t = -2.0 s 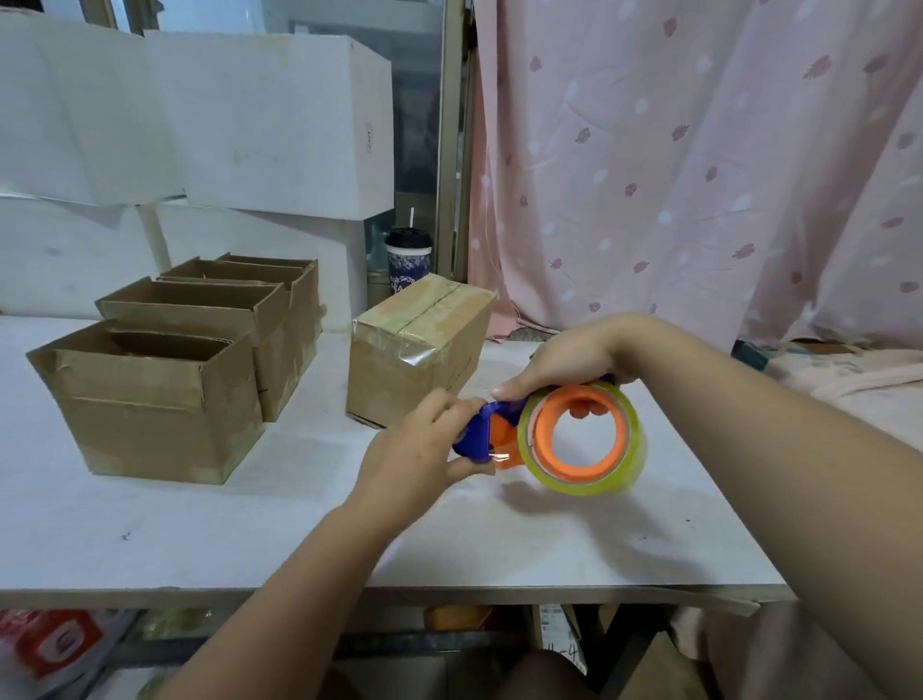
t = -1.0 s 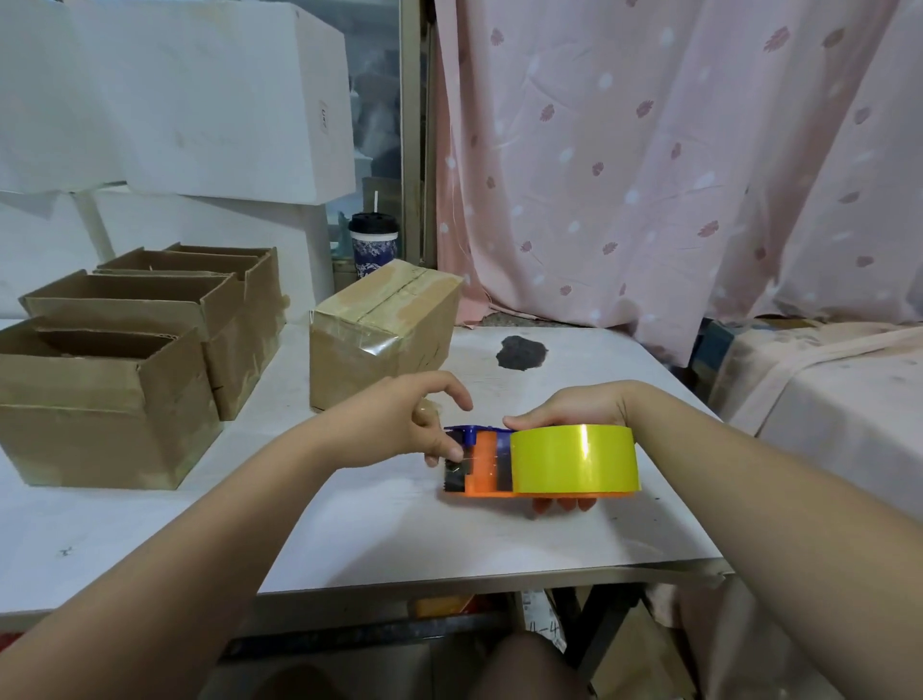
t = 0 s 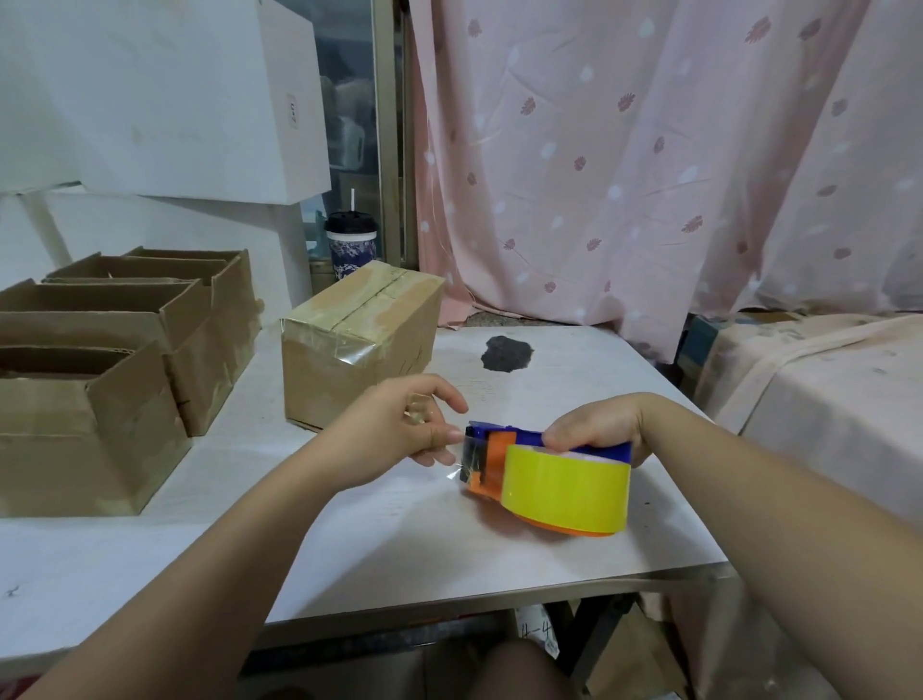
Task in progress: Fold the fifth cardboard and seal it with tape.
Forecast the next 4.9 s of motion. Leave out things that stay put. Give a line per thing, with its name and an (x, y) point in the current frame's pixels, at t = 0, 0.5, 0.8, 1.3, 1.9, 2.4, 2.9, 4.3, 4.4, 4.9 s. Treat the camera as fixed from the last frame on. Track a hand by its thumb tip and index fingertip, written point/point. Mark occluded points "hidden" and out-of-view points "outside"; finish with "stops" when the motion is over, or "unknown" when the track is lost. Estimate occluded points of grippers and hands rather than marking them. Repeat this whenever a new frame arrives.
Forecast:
blue and orange tape dispenser with yellow roll: (548, 476) (535, 458) (536, 445) (528, 441) (526, 432) (494, 439) stops
closed taped cardboard box: (361, 342) (361, 342) (361, 342) (361, 342) (361, 342) (361, 342) (361, 342) (325, 359) stops
left hand: (463, 431)/(466, 412) (449, 419)/(451, 419) (458, 436)/(459, 440) (453, 448)/(454, 459) (434, 453)/(444, 454) (373, 441)/(415, 439) (264, 305)/(266, 295) (267, 369)/(273, 344) (268, 369)/(276, 344) (266, 359)/(276, 337)
right hand: (539, 448)/(532, 476) (543, 465)/(507, 459) (552, 456)/(517, 435) (541, 442)/(526, 413) (551, 411)/(534, 384) (519, 376)/(499, 323) (365, 316)/(354, 305) (392, 361)/(357, 323) (389, 359)/(358, 323) (371, 367)/(358, 320)

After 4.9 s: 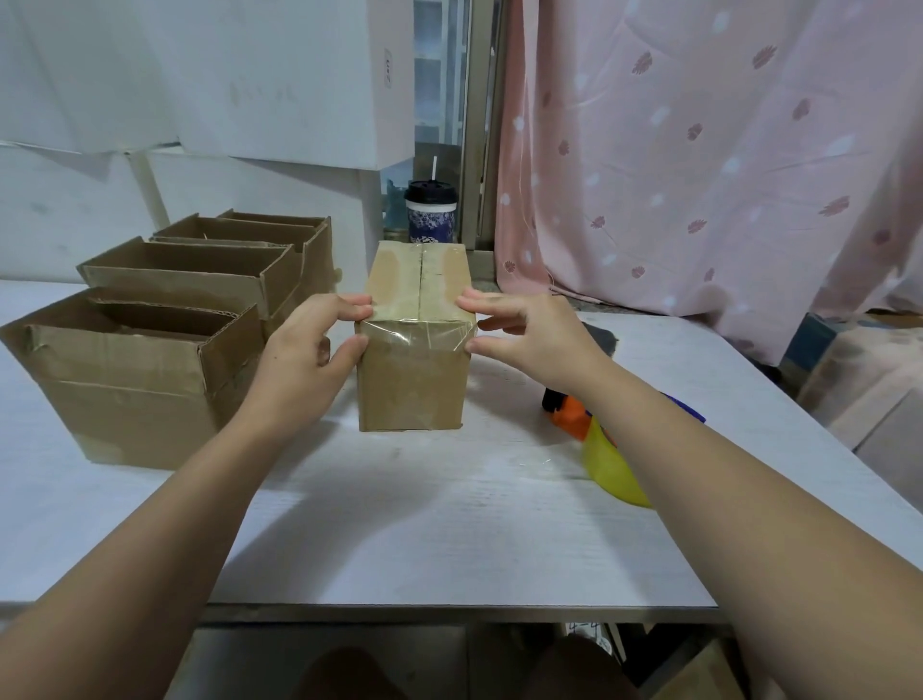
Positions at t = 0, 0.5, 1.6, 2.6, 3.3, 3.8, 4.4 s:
closed taped cardboard box: (414, 336) (416, 338) (415, 338) (418, 337) (419, 337) (416, 337) (446, 343)
left hand: (361, 332)/(373, 310) (390, 347)/(375, 307) (356, 323)/(387, 292) (397, 323)/(393, 308) (419, 321)/(391, 316) (350, 340)/(395, 302) (422, 385)/(444, 302)
right hand: (465, 348)/(453, 297) (457, 371)/(451, 305) (465, 331)/(441, 298) (476, 323)/(446, 301) (452, 326)/(449, 300) (488, 332)/(475, 285) (598, 431)/(592, 348)

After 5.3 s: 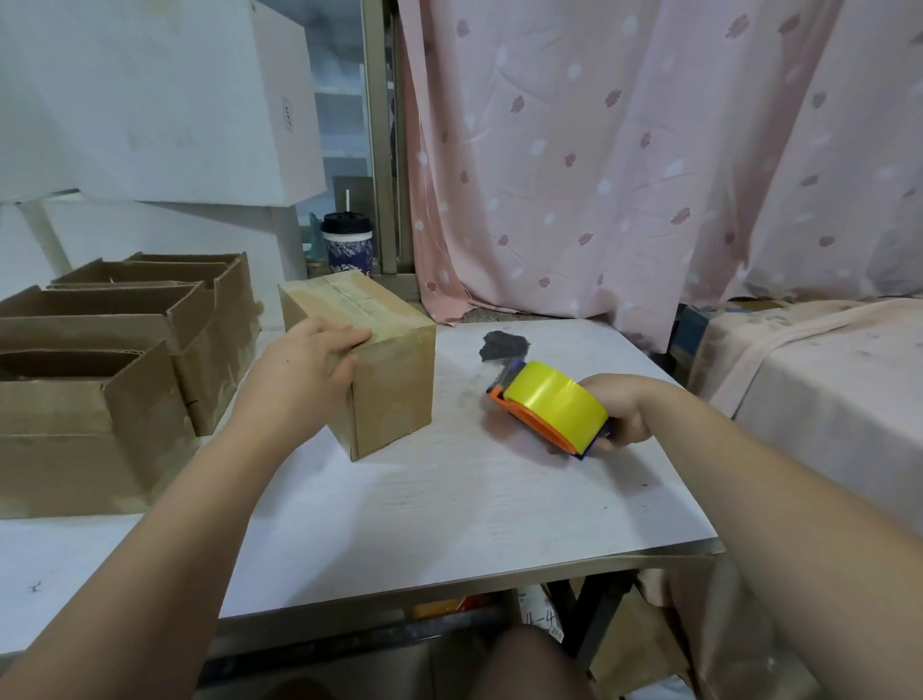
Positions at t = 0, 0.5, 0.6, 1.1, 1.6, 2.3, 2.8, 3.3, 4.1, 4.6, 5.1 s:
blue and orange tape dispenser with yellow roll: (551, 407) (544, 343) (537, 339) (516, 269) (443, 254) (421, 241) (424, 249) (389, 268) (357, 279) (371, 269) (357, 266)
closed taped cardboard box: (365, 361) (385, 361) (383, 363) (408, 375) (404, 362) (390, 376) (386, 376) stops
left hand: (353, 345)/(366, 315) (360, 357)/(344, 247) (358, 361)/(342, 263) (384, 344)/(368, 319) (379, 324)/(392, 312) (381, 373)/(354, 311) (350, 285)/(343, 276) (309, 301)/(332, 283) (303, 322)/(300, 331) (309, 332)/(303, 351) (317, 345)/(315, 354)
right hand: (568, 432)/(557, 435) (542, 366)/(516, 364) (532, 357)/(513, 362) (492, 301)/(481, 293) (435, 260)/(443, 278) (423, 257)/(439, 257) (440, 254)/(451, 237) (419, 275)/(421, 211) (403, 295)/(393, 217) (413, 304)/(428, 243) (397, 295)/(422, 254)

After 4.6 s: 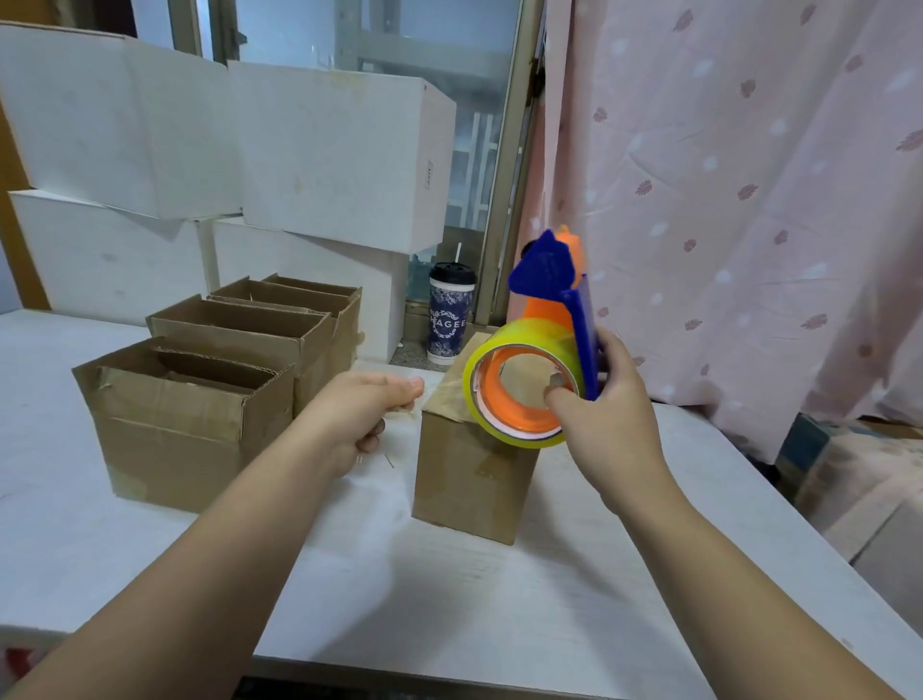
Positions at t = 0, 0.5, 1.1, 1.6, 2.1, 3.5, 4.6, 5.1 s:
blue and orange tape dispenser with yellow roll: (534, 354) (532, 353) (525, 355) (516, 358) (515, 355) (551, 351) (612, 395) (607, 415)
left hand: (421, 381)/(413, 399) (423, 393)/(421, 402) (429, 395)/(425, 412) (419, 388)/(430, 405) (388, 405)/(399, 395) (461, 416)/(458, 408) (463, 414)/(444, 419) (463, 414)/(448, 419)
right hand: (534, 376)/(564, 322) (527, 368)/(560, 333) (520, 378)/(547, 331) (518, 398)/(540, 327) (529, 399)/(532, 330) (555, 381)/(561, 302) (652, 425)/(620, 368) (634, 452)/(602, 399)

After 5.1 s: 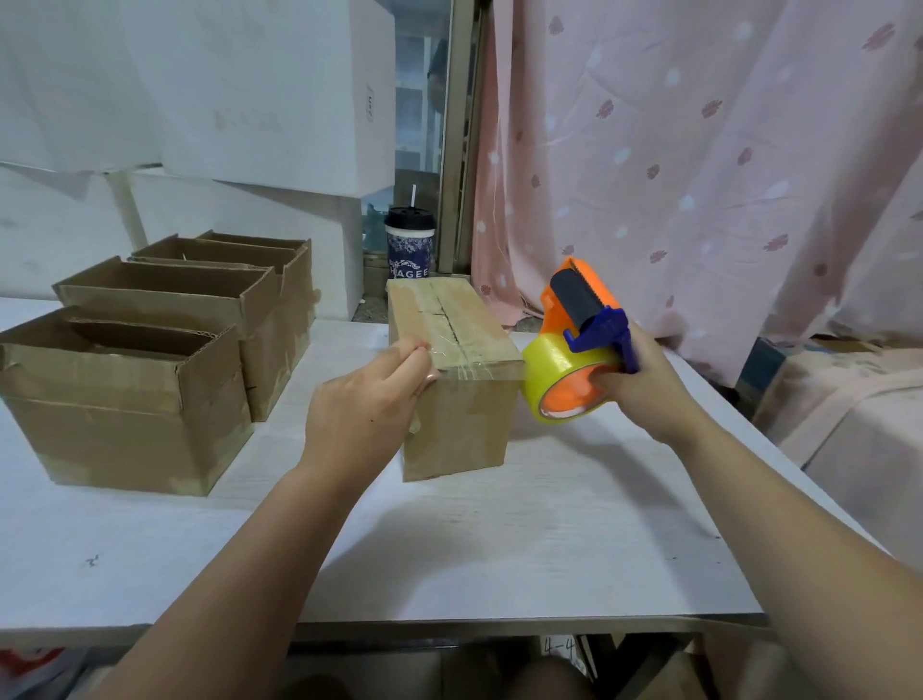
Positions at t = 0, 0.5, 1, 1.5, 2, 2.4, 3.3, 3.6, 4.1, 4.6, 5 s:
blue and orange tape dispenser with yellow roll: (574, 351) (570, 368) (524, 381) (502, 381) (526, 382) (536, 387) (599, 354) (579, 387) (589, 385) (577, 382) (578, 373)
closed taped cardboard box: (454, 380) (454, 378) (413, 364) (406, 365) stops
left hand: (425, 362)/(410, 369) (450, 413)/(431, 338) (443, 397)/(451, 332) (450, 385)/(443, 342) (451, 372)/(444, 345) (454, 369)/(445, 341) (450, 372)/(444, 342) (444, 367)/(443, 335) (464, 390)/(444, 337) (492, 397)/(449, 342) (482, 398)/(459, 326)
right hand: (603, 386)/(569, 335) (576, 401)/(565, 343) (525, 395)/(539, 367) (505, 398)/(545, 304) (510, 407)/(541, 352) (519, 405)/(547, 367) (607, 372)/(592, 295) (608, 374)/(561, 302) (594, 346)/(523, 305) (517, 391)/(491, 319) (525, 374)/(493, 332)

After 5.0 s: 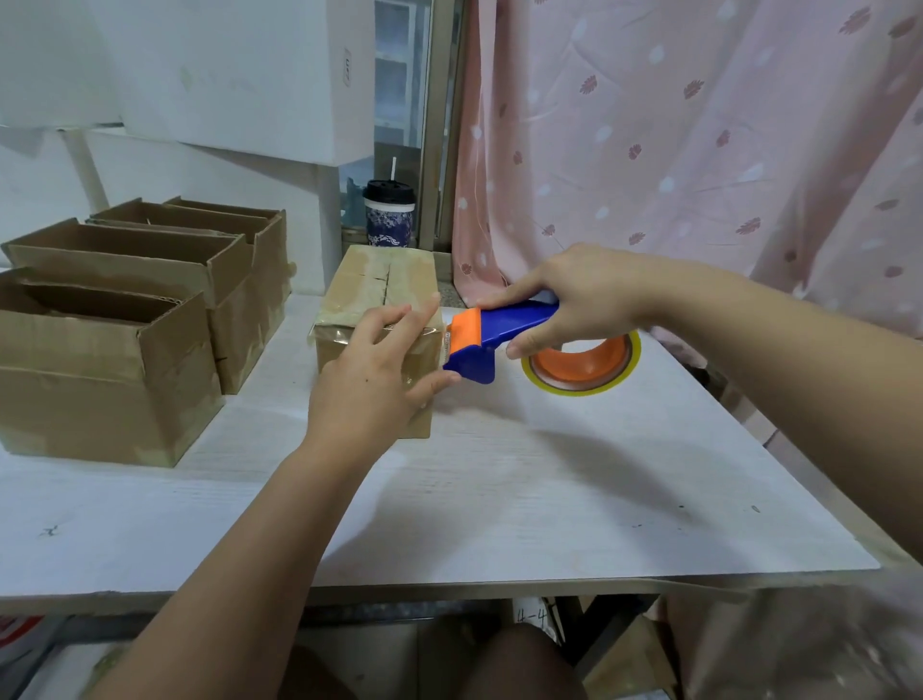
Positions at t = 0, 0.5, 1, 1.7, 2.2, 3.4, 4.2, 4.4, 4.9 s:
blue and orange tape dispenser with yellow roll: (552, 346) (547, 331) (553, 380) (546, 427) (567, 411) (530, 391) (540, 384) stops
left hand: (457, 370)/(435, 298) (452, 369)/(439, 326) (461, 403)/(440, 319) (463, 377)/(454, 313) (434, 330)/(445, 310) (394, 336)/(429, 289) (403, 337)/(414, 317) (408, 335)/(410, 322) (368, 301)/(383, 266)
right hand: (499, 346)/(469, 305) (477, 323)/(466, 311) (504, 359)/(516, 370) (518, 400)/(493, 440) (503, 395)/(498, 436) (546, 356)/(558, 377) (419, 353)/(445, 315) (440, 361)/(449, 285) (464, 336)/(416, 307)

